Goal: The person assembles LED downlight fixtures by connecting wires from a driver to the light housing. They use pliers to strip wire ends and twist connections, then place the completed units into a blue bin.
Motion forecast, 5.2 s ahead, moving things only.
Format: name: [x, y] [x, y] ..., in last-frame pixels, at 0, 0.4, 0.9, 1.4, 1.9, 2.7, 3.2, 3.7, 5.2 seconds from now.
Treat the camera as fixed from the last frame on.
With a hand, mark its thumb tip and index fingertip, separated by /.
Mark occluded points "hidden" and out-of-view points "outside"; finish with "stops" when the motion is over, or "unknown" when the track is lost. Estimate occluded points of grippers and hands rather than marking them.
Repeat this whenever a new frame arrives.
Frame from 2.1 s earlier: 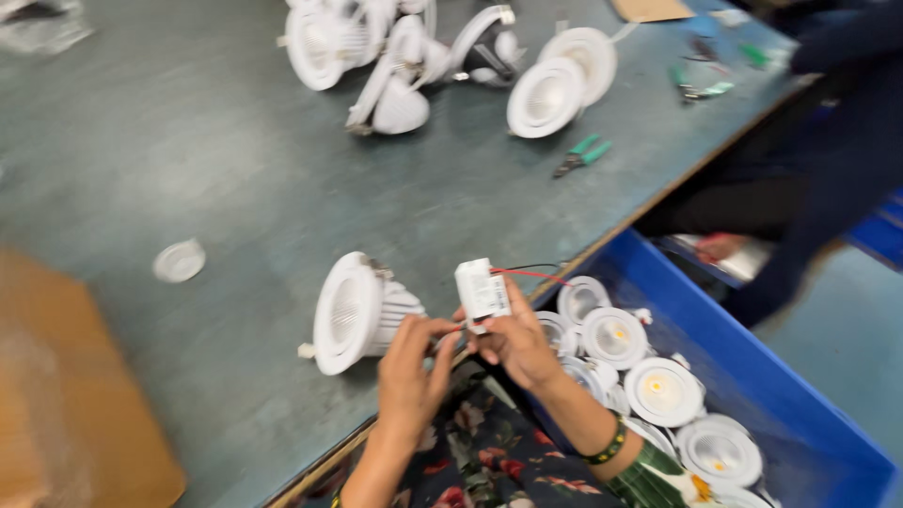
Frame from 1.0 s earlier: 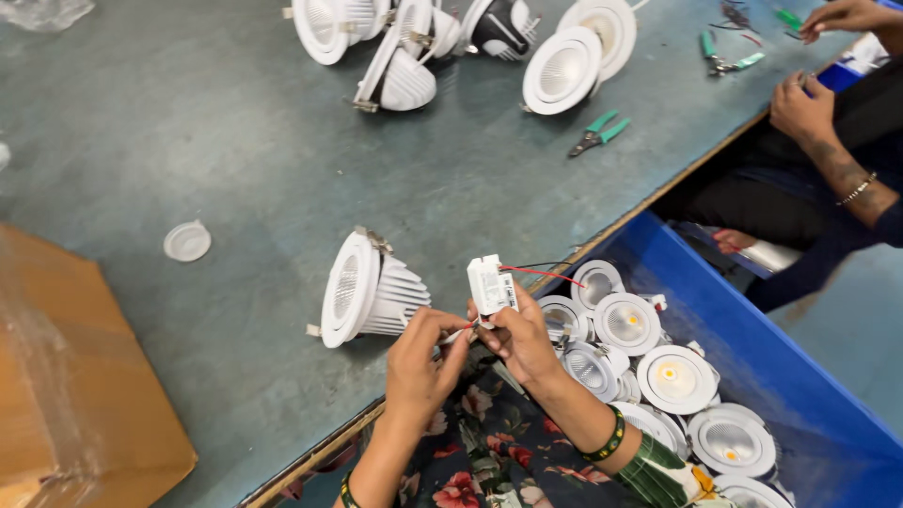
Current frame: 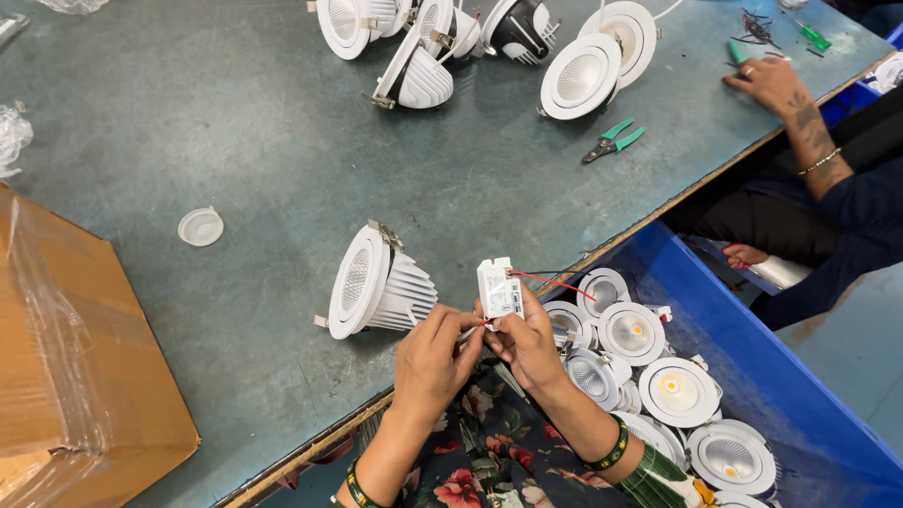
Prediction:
white finned LED downlight: [377, 284] [377, 284] [377, 284] [377, 284] [377, 284] [339, 265] [336, 256] [238, 280] [236, 311]
white LED driver with red and black wires: [499, 291] [495, 291] [492, 288] [491, 290] [496, 291] [474, 236] [438, 215] hidden [374, 282]
left hand: [480, 329]/[473, 322] [479, 330]/[473, 319] [473, 328]/[471, 312] [475, 330]/[478, 317] [479, 330]/[484, 323] [365, 335]/[310, 295] [307, 303]/[290, 272] [235, 362]/[203, 343] [353, 320]/[352, 312]
right hand: [498, 319]/[489, 283] [494, 320]/[484, 287] [492, 322]/[482, 283] [495, 319]/[484, 274] [501, 317]/[486, 287] [477, 258]/[463, 231] [440, 224]/[433, 213] [307, 258]/[304, 242] [380, 303]/[369, 271]

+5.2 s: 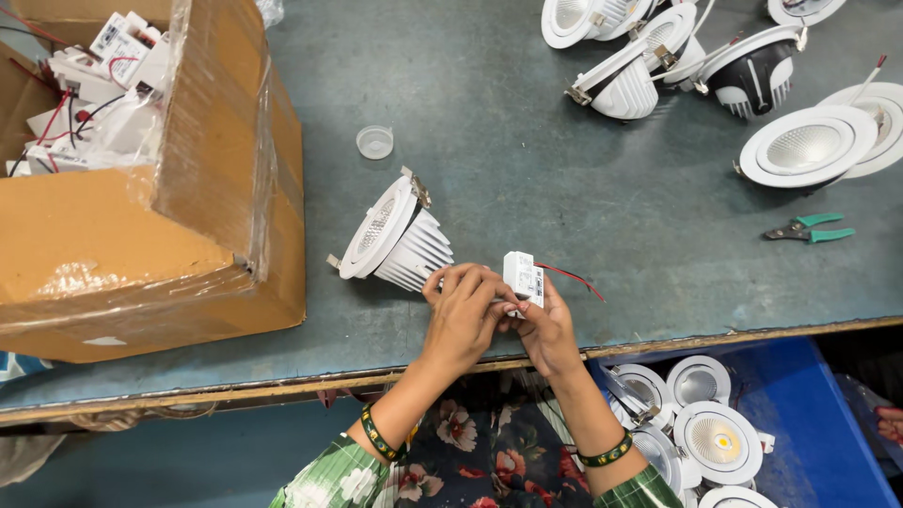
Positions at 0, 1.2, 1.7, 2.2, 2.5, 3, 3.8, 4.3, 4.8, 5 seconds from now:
white LED driver with red and black wires: [523, 281] [521, 311] [516, 315] [517, 320] [518, 313] [523, 296] [524, 304] stops
left hand: [508, 305]/[509, 298] [504, 320]/[505, 314] [490, 329]/[487, 326] [495, 328]/[496, 324] [504, 322]/[506, 318] [505, 321]/[503, 317] [509, 340]/[504, 328] [498, 331]/[508, 322] [506, 332]/[507, 321] [508, 337]/[501, 322]
right hand: [522, 302]/[521, 269] [517, 334]/[523, 316] [521, 339]/[526, 335] [560, 341]/[543, 345] [541, 326]/[507, 318] [526, 318]/[518, 297] [526, 336]/[528, 292] [523, 335]/[529, 293] stops

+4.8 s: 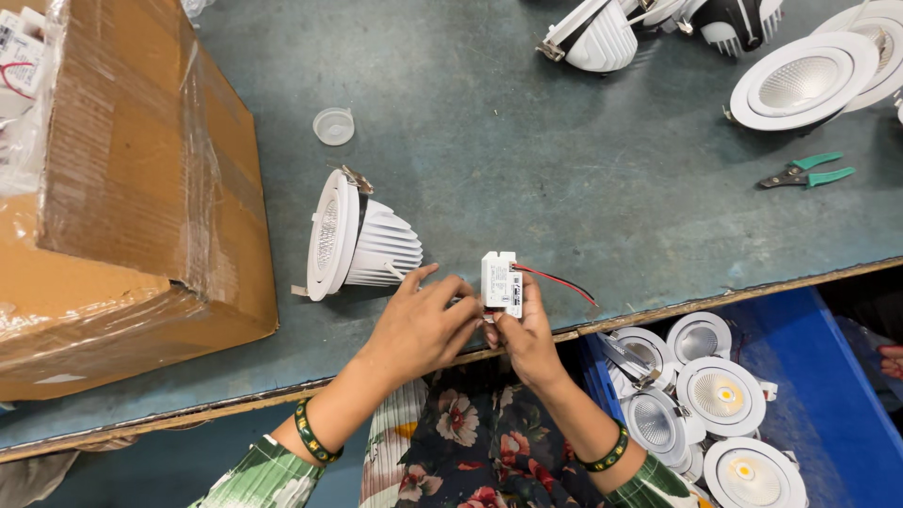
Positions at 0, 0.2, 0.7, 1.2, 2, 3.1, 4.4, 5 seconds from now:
white LED driver with red and black wires: [502, 284] [500, 285] [502, 288] [500, 288] [495, 287] [489, 312] [475, 321] [466, 318]
left hand: [474, 322]/[474, 310] [477, 326]/[469, 312] [480, 323]/[467, 308] [475, 322]/[461, 313] [476, 320]/[467, 306] [475, 330]/[469, 319] [453, 338]/[448, 329] [446, 341]/[450, 333]
right hand: [496, 315]/[506, 272] [495, 316]/[504, 275] [492, 318]/[515, 269] [491, 317]/[513, 270] [495, 313]/[491, 280] [491, 325]/[490, 319] [502, 328]/[501, 314] [463, 338]/[465, 328]

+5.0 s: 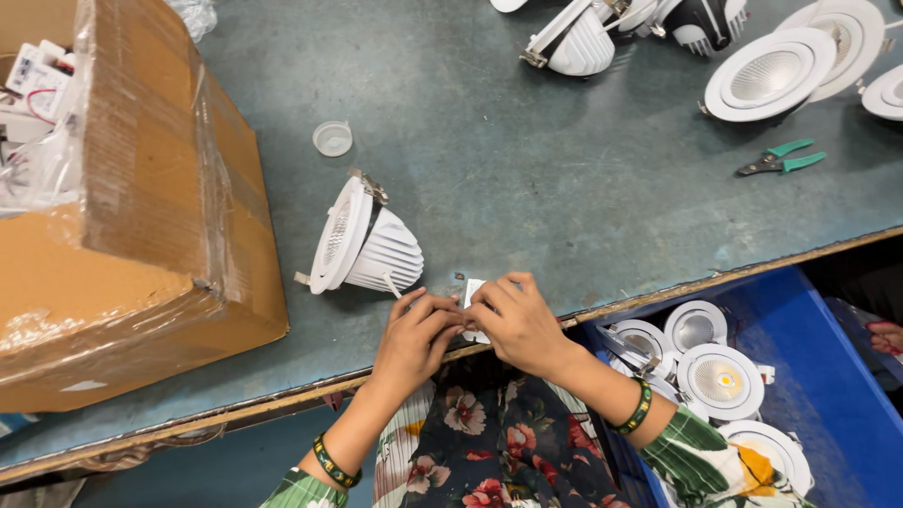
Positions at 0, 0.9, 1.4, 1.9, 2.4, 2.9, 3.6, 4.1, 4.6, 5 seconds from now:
white LED driver with red and black wires: [476, 303] [477, 302] [485, 318] [508, 294] [503, 297] stops
left hand: [458, 327]/[461, 319] [459, 314]/[454, 311] [476, 302]/[467, 299] [480, 320]/[485, 308] [485, 331]/[480, 316] [483, 331]/[480, 315] [472, 339]/[477, 318] [470, 339]/[473, 320] [459, 340]/[475, 322] [460, 346]/[478, 325]
right hand: [474, 322]/[475, 313] [532, 335]/[528, 329] [530, 309]/[481, 326] [519, 315]/[501, 296] [500, 320]/[492, 294] [500, 321]/[487, 304] [494, 323]/[487, 310] [493, 324]/[486, 309] [492, 323]/[488, 300] [491, 329]/[499, 284]

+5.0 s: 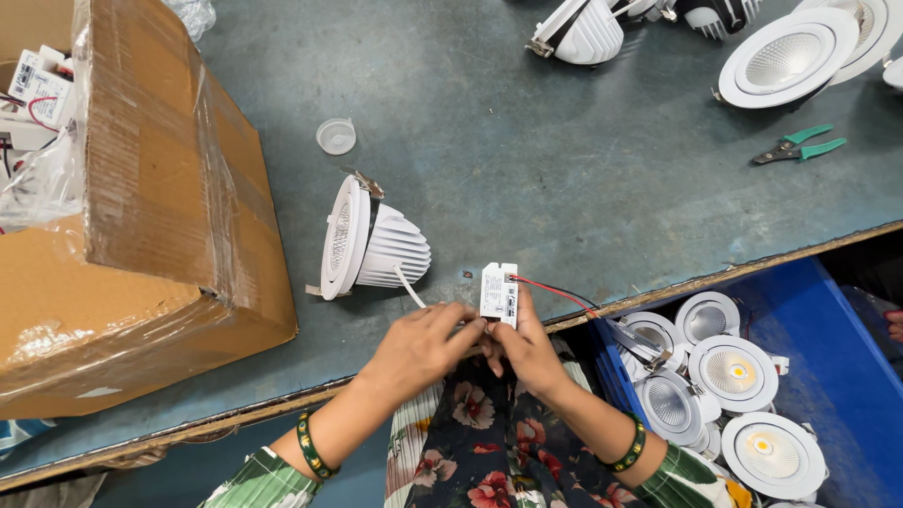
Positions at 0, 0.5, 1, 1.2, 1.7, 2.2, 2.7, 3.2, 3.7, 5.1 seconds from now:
white finned LED downlight: [371, 240] [371, 240] [371, 240] [371, 240] [456, 295] [548, 354] [650, 420] [788, 476] outside outside
white LED driver with red and black wires: [499, 294] [498, 294] [501, 293] [488, 302] [509, 291] [563, 321] [652, 496] outside hidden hidden
white finned LED downlight: [893, 73] [893, 73] [893, 73] [893, 73] [893, 73] [893, 73] [893, 73] [893, 73] [893, 73] [708, 138]
left hand: [462, 342]/[479, 320] [462, 340]/[473, 319] [465, 340]/[475, 322] [476, 354]/[474, 331] unknown
right hand: [494, 323]/[502, 278] [493, 323]/[491, 286] [496, 324]/[501, 276] [487, 334]/[498, 281] [491, 304]/[494, 281] [569, 310]/[554, 303] [683, 437]/[643, 417] [755, 483]/[725, 458] outside [789, 126]/[754, 134]

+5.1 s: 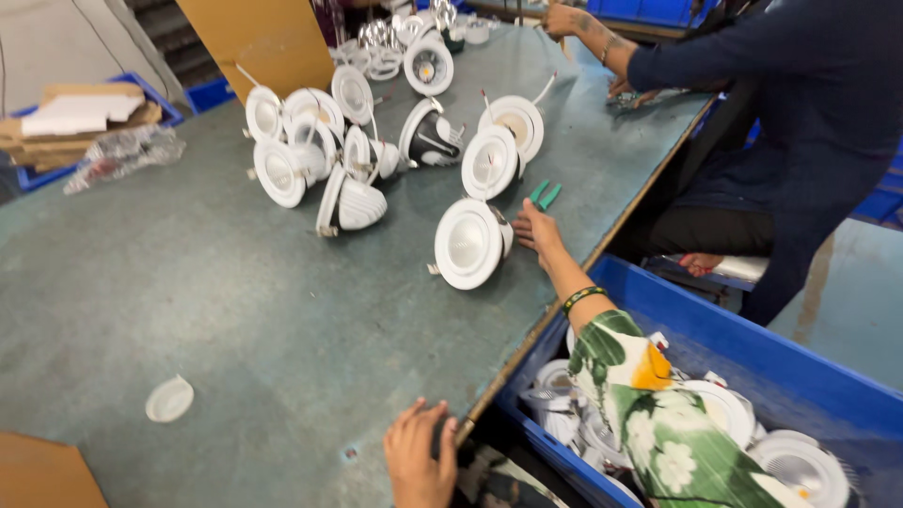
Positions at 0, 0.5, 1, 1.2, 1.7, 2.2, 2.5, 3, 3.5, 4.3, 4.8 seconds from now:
white finned LED downlight: [473, 243] [439, 292] [381, 343] [288, 409] outside outside stops
left hand: [453, 424]/[443, 408] [469, 422]/[429, 387] [455, 428]/[421, 396] [400, 450]/[377, 429] outside outside outside outside outside outside unknown
right hand: [526, 200]/[515, 211] [481, 233]/[466, 242] [441, 279]/[436, 289] [372, 308]/[369, 321] [310, 370]/[308, 360] [422, 391]/[415, 384] [446, 387]/[437, 376] [409, 407]/[401, 396] [456, 368]/[446, 356] [434, 382]/[429, 370] [438, 382]/[431, 379]

